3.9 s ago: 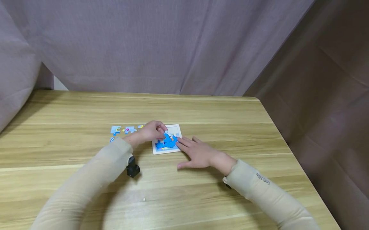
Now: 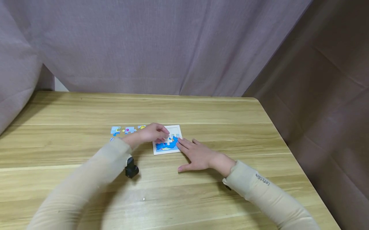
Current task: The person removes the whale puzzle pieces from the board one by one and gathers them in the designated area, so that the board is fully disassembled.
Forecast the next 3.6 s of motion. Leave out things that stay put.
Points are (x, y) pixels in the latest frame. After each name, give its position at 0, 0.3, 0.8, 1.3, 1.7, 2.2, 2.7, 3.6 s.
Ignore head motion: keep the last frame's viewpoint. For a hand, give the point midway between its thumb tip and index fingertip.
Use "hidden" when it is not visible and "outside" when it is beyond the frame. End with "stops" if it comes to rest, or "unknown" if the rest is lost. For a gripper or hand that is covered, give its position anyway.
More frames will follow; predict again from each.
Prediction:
blue and white puzzle edge piece: (174, 137) (174, 137) (174, 137) (175, 138) (176, 138) (175, 137) (169, 133) (151, 132)
left hand: (175, 135) (176, 135) (177, 135) (179, 135) (178, 135) (178, 133) (172, 130) (154, 130)

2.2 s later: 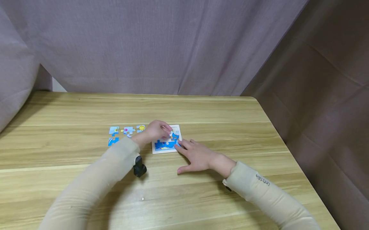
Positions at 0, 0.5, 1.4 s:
blue and white puzzle edge piece: (174, 136) (168, 133) (150, 132)
left hand: (176, 133) (170, 129) (152, 129)

